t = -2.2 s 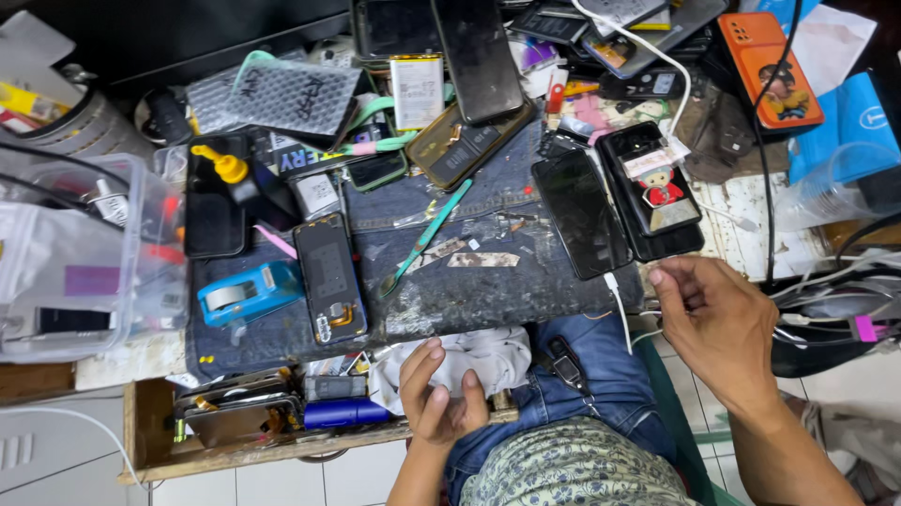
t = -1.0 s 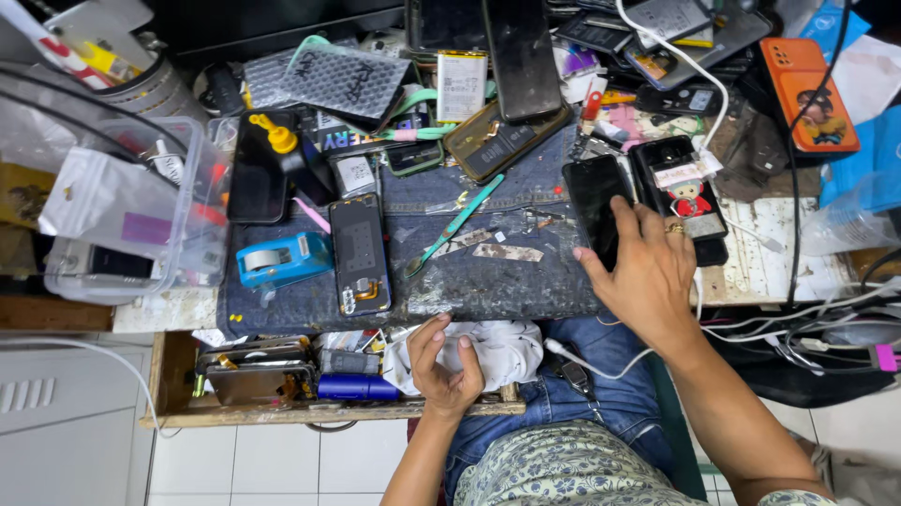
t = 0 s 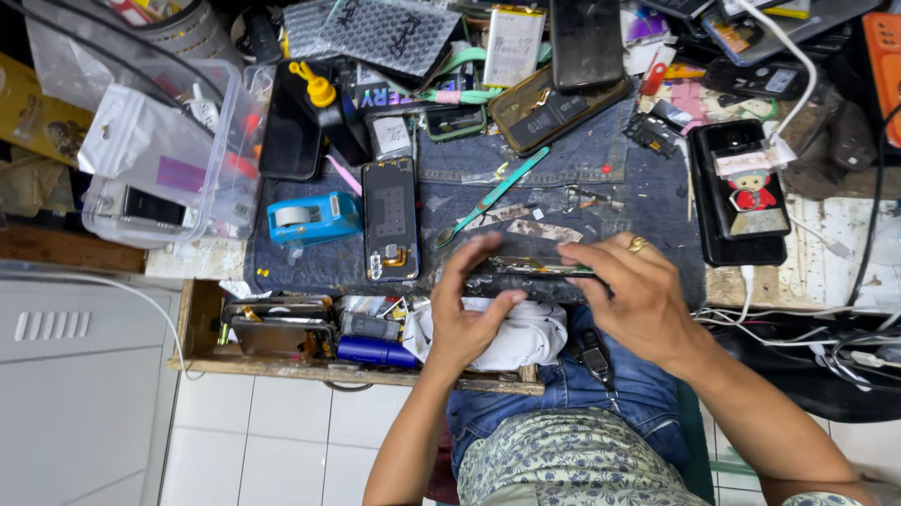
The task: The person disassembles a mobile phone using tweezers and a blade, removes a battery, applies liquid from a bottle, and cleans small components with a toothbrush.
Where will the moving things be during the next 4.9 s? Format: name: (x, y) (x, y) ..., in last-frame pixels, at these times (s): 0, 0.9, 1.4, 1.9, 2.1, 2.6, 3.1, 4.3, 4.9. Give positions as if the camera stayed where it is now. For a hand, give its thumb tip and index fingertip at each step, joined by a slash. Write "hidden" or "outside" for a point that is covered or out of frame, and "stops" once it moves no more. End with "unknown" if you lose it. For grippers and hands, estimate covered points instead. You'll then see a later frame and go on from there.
black smartphone with exposed battery: (542, 271) (524, 280) (630, 263) (629, 251) (627, 251) (631, 253) (661, 175) (590, 242) (585, 230)
teal toothbrush: (493, 197) (493, 197) (507, 191) (457, 144) (466, 149) stops
left hand: (522, 294)/(483, 239) (456, 261)/(466, 238) (485, 215)/(484, 195) (446, 180)/(445, 170) (499, 176)/(499, 156) (502, 182)/(499, 180) (513, 242)/(515, 241) (530, 294)/(538, 255) (522, 260)/(534, 238)
right hand: (576, 275)/(566, 245) (567, 297)/(554, 272) (633, 267)/(643, 251) (637, 259)/(647, 236) (634, 258)/(645, 237) (639, 262)/(649, 244) (676, 185)/(700, 165) (598, 272)/(587, 258) (590, 261)/(578, 244)

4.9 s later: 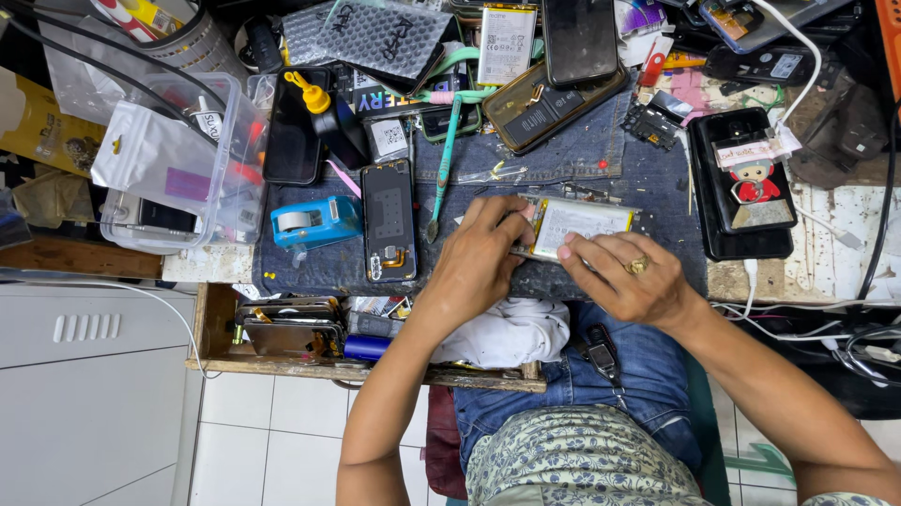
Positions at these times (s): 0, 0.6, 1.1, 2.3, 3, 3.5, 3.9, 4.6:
black smartphone with exposed battery: (572, 231) (547, 170) (559, 145) (659, 231) (656, 247) (656, 247) (632, 236) (602, 179)
tiny orange flex cable component: hidden (500, 235) (500, 235) (500, 235) (507, 247) (512, 256) (481, 258) (466, 293)
left hand: (513, 263)/(522, 241) (489, 207)/(489, 183) (472, 187)/(474, 160) (477, 232)/(482, 223) (509, 253)/(506, 244) (520, 268)/(512, 232) (496, 267)/(483, 237) (486, 300)/(470, 274)
right hand: (579, 261)/(566, 244) (544, 202)/(534, 185) (565, 182)/(553, 159) (662, 265)/(657, 248) (537, 271)/(539, 246) (527, 263)/(525, 253) (605, 272)/(635, 213) (561, 231)/(574, 189)

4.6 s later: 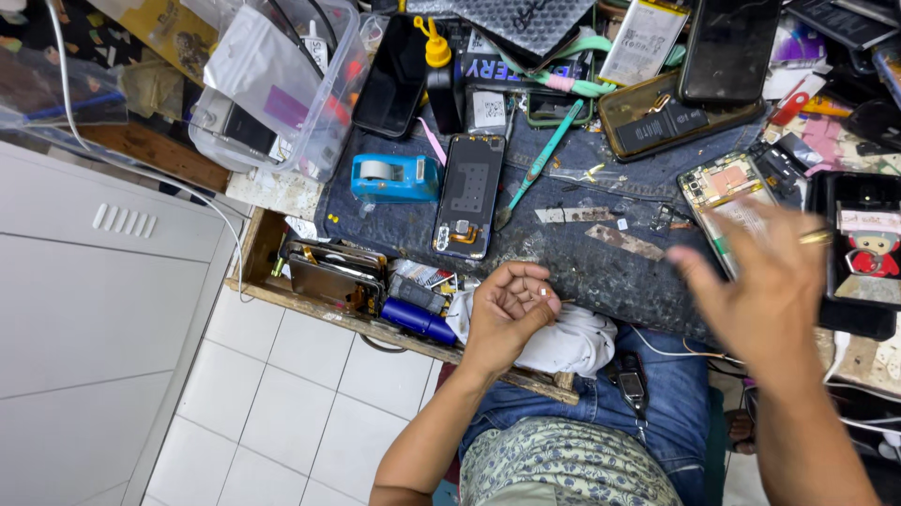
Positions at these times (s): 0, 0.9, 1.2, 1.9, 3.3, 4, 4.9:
tiny orange flex cable component: (543, 292) (564, 310) (572, 316) (568, 317) (574, 304) (567, 268) (567, 268)
left hand: (555, 305)/(546, 274) (570, 323)/(551, 279) (578, 324)/(549, 285) (577, 323)/(548, 286) (569, 309)/(572, 301) (564, 283)/(570, 268) (533, 263)/(531, 254)
right hand: (666, 259)/(700, 220) (589, 326)/(596, 314) (593, 326)/(597, 315) (600, 321)/(591, 320) (609, 307)/(615, 294) (651, 265)/(661, 256) (586, 216)/(591, 210)

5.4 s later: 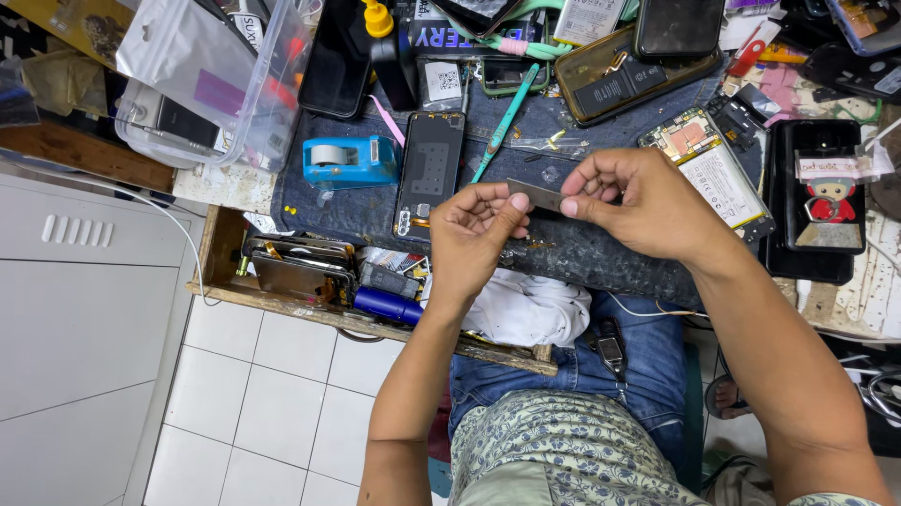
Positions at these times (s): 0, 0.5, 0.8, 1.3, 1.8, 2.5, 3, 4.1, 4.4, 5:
flat metal blade: (536, 197) (541, 246) (522, 346) (335, 308) (370, 294) (358, 304) (360, 310) (386, 309) (410, 315) (392, 297)
white cloth: (518, 309) (518, 309) (518, 309) (494, 298) (560, 281) (522, 278) stops
yellow and black cutting pliers: hidden hidden hidden hidden hidden hidden (423, 281) (437, 302) (461, 296) (492, 304)
left hand: (522, 200)/(519, 189) (524, 263)/(526, 216) (515, 349)/(516, 342) (330, 299)/(329, 304) (375, 286)/(374, 293) (361, 298)/(359, 306) (363, 301)/(361, 308) (390, 305)/(384, 310) (415, 313)/(410, 313) (401, 286)/(396, 293)
right hand: (563, 208)/(567, 200) (575, 264)/(574, 247) (527, 356)/(518, 332) (521, 327)/(495, 301) (511, 285)/(495, 258) (449, 280)/(444, 265) (437, 276)/(443, 263) (463, 284)/(460, 299) (486, 287)/(465, 317) (513, 347)/(477, 291)

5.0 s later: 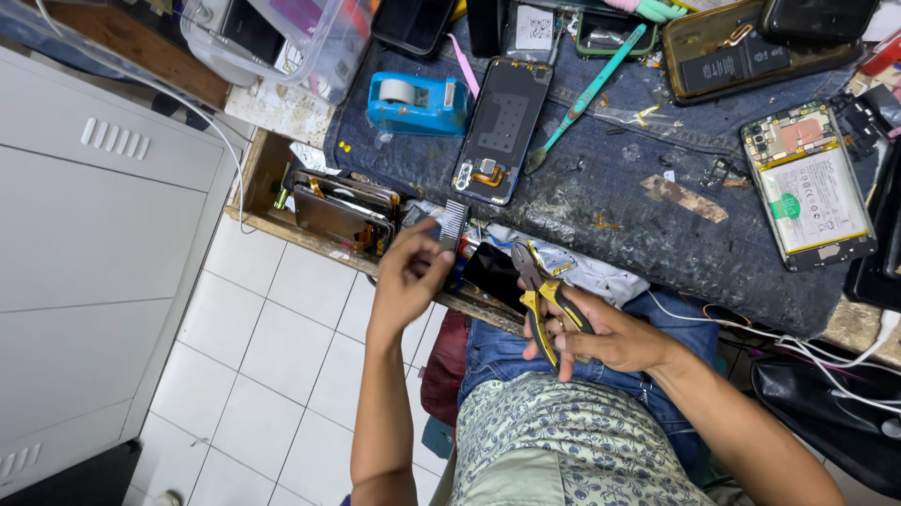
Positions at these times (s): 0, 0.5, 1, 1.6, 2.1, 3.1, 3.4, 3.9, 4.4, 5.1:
flat metal blade: (436, 264) (419, 259) (500, 280) (502, 285) stops
yellow and black cutting pliers: (543, 292) (574, 294) (554, 296) (549, 291) stops
left hand: (447, 254)/(440, 260) (423, 255)/(425, 256) (507, 282)/(512, 266) (508, 286)/(512, 271) (508, 288)/(511, 277) (508, 293)/(510, 281) (511, 296)/(516, 275) (508, 291)/(512, 270) stops
right hand: (558, 341)/(527, 275) (577, 328)/(544, 285) (554, 317)/(543, 303) (563, 333)/(534, 295) (550, 315)/(547, 295) (553, 313)/(551, 297) (556, 312)/(550, 292) (554, 313)/(547, 285) (570, 323)/(546, 281) (551, 313)/(556, 292)

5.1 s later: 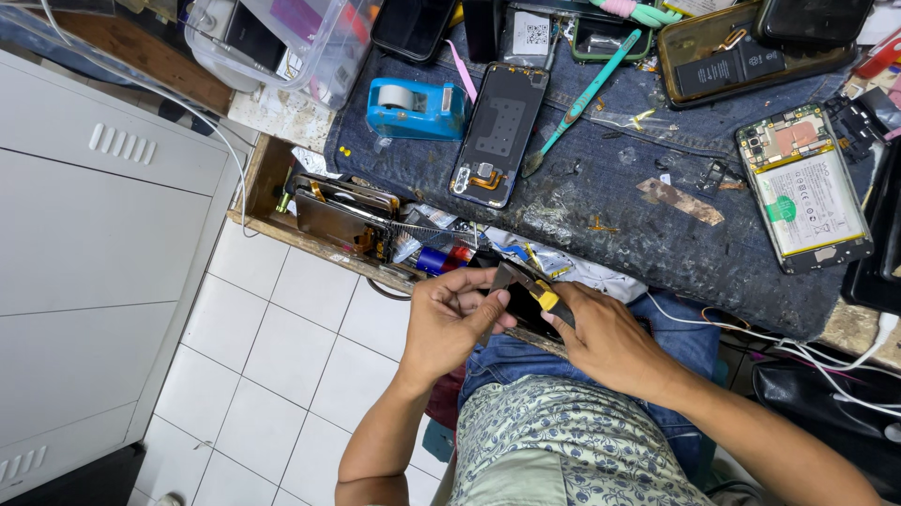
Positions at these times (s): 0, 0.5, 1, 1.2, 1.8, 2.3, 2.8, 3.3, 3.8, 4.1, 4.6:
flat metal blade: (496, 295) (494, 297) (489, 300) (478, 301) (396, 298) (376, 293) (381, 297) (384, 302) (398, 265) (411, 262) (416, 259)
yellow and black cutting pliers: (543, 297) (541, 298) (539, 302) (529, 307) (459, 304) (442, 304) (444, 309) (450, 280) (462, 307) (472, 305) (470, 304)
left hand: (503, 294)/(508, 277) (503, 295)/(507, 276) (498, 293)/(503, 279) (487, 290)/(496, 295) (397, 285)/(405, 289) (381, 279)/(388, 297) (383, 284)/(392, 303) (377, 280)/(396, 285) (408, 268)/(419, 258) (430, 269)/(440, 260) (436, 256)/(437, 258)
right hand: (550, 318)/(554, 297) (549, 317)/(554, 293) (548, 322)/(558, 305) (533, 325)/(549, 310) (461, 338)/(491, 355) (440, 338)/(467, 356) (446, 348)/(472, 359) (446, 319)/(454, 320) (480, 352)/(450, 342) (495, 347)/(467, 345) (492, 362)/(466, 352)

